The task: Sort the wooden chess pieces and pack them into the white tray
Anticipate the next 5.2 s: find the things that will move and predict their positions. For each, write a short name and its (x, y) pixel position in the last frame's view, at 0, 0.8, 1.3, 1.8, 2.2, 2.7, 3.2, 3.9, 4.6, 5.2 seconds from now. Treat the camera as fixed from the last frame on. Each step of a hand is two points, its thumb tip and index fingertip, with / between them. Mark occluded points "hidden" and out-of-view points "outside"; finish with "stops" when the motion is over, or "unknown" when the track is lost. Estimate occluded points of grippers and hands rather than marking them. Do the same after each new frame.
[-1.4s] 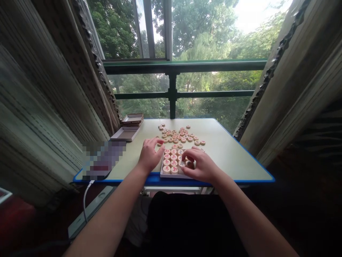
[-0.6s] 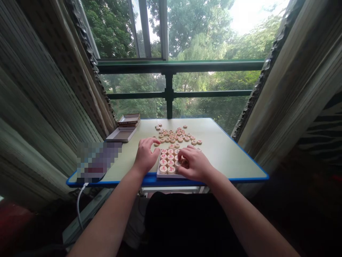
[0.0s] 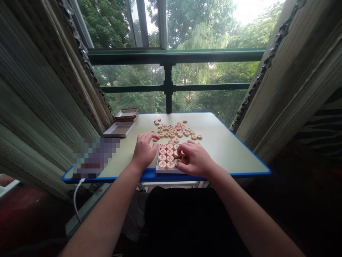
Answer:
round wooden chess piece: (194, 137) (194, 137) (194, 137) (194, 137) (194, 137) (198, 138) (197, 135) (179, 156) stops
left hand: (154, 143)/(159, 140) (155, 139)/(159, 138) (157, 137)/(163, 142) stops
right hand: (179, 162)/(180, 157) (180, 165)/(179, 168) (200, 140)/(196, 137) (200, 145)/(197, 141) (197, 139)/(193, 138) (199, 138)/(194, 138) (196, 135)/(195, 132) (178, 158)/(177, 157) (180, 157)/(179, 160) (181, 162)/(177, 163)

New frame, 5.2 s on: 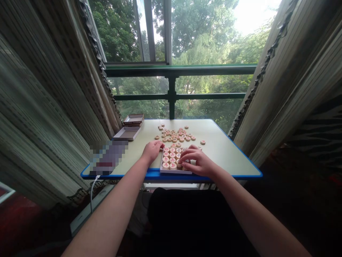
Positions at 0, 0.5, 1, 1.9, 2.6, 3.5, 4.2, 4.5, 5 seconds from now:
round wooden chess piece: hidden hidden hidden hidden hidden hidden hidden (184, 140) (184, 158)
left hand: (161, 142)/(164, 147) (162, 142)/(164, 147) (161, 142)/(164, 147) (166, 134)/(170, 134) (171, 136)/(172, 135) (171, 136)/(168, 137) (174, 139)/(169, 138) (171, 139)/(171, 138) (175, 136)/(174, 134)
right hand: (182, 164)/(178, 165) (200, 146)/(197, 144) (200, 148)/(198, 147) (184, 133)/(182, 130) (184, 142)/(182, 142) (186, 144)/(184, 143) (184, 142)/(185, 143) (182, 141)/(183, 142) (183, 160)/(183, 155)

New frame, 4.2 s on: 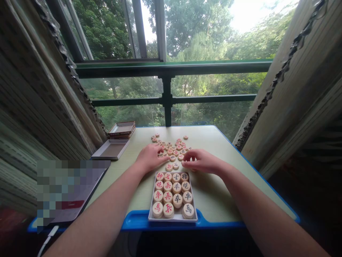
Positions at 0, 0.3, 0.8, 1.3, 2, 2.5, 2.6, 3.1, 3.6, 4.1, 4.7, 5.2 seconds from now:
round wooden chess piece: hidden (183, 163) (183, 204) (177, 213) (176, 212) (175, 214) (174, 213) (175, 215) (175, 214) (175, 213) (173, 211) hidden
round wooden chess piece: hidden (160, 155) (160, 156) (151, 181) (151, 178) (151, 178) (152, 177) hidden hidden hidden hidden hidden
left hand: (169, 157)/(164, 154) (166, 157)/(166, 155) (169, 158)/(168, 153) (163, 181)/(161, 175) (162, 177)/(159, 173) (160, 176)/(158, 173) stops
right hand: (182, 164)/(184, 164) (180, 166)/(181, 164) (181, 207)/(181, 198) (176, 222)/(174, 212) (175, 222)/(174, 214) (174, 219)/(173, 216) (173, 220)/(172, 219) (176, 225)/(173, 224) (174, 220)/(173, 221) (173, 217)/(174, 215) (171, 214)/(174, 219) (174, 227)/(174, 226)

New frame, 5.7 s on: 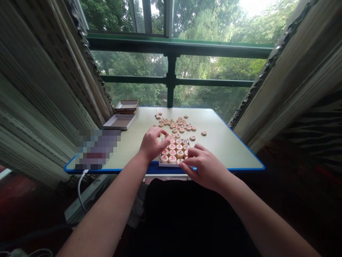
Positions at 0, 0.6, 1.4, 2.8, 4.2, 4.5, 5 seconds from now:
round wooden chess piece: hidden (166, 140) (179, 139) (182, 154) (179, 157) stops
left hand: (169, 137)/(167, 136) (174, 141)/(174, 134) (178, 147)/(180, 139) (166, 134)/(167, 136) (168, 139)/(169, 133) (175, 161)/(174, 132) (176, 162)/(175, 133)
right hand: (181, 163)/(187, 170) (181, 141)/(179, 137) (179, 143)/(179, 136) (182, 164)/(183, 156) (186, 168)/(185, 140) (189, 173)/(186, 136) (184, 150)/(180, 148)

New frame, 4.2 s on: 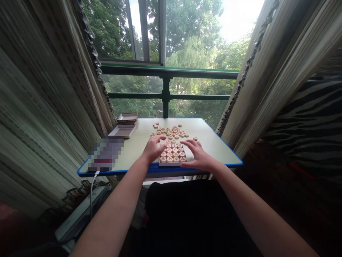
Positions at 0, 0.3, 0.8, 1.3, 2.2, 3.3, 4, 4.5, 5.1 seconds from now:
white tray of chess pieces: (173, 155) (174, 155) (174, 155) (174, 155) (174, 154) (173, 150) (173, 148) (171, 148) (169, 143)
left hand: (166, 144)/(166, 139) (172, 161)/(170, 138) (173, 162)/(171, 139) (173, 155)/(172, 139) (166, 168)/(167, 138) (173, 134)/(166, 127) (162, 128)/(159, 125) (162, 127)/(158, 126) (158, 124)/(157, 123)
right hand: (181, 166)/(179, 143) (183, 170)/(180, 141) (179, 152)/(176, 150) (177, 154)/(176, 153) (187, 167)/(177, 140) (184, 137)/(180, 133) (182, 152)/(172, 129) (183, 156)/(171, 135) (179, 149)/(171, 133)

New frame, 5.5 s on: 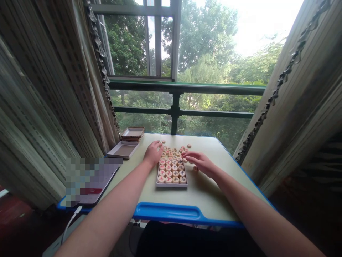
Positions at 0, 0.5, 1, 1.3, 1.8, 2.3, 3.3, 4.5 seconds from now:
brown cardboard box lid: (133, 132) (133, 132) (133, 132) (133, 132) (133, 132) (133, 132) (133, 132) (154, 131)
left hand: (162, 146)/(163, 144) (163, 146)/(165, 146) (162, 143)/(163, 147) (160, 144)/(157, 143) (155, 138)/(158, 141) (161, 140)/(162, 142) (155, 136)/(150, 132) (155, 136)/(156, 134)
right hand: (185, 156)/(182, 158) (185, 155)/(181, 150) (187, 155)/(184, 149) (184, 157)/(180, 149) (173, 143)/(171, 141) (174, 146)/(174, 148) (173, 150)/(173, 152) (177, 146)/(175, 148)

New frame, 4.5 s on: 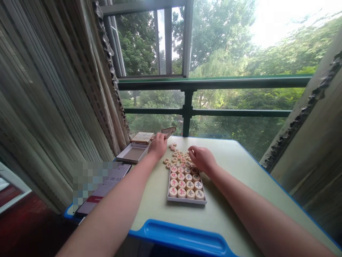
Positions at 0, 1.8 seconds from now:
brown cardboard box lid: (164, 133) (180, 149)

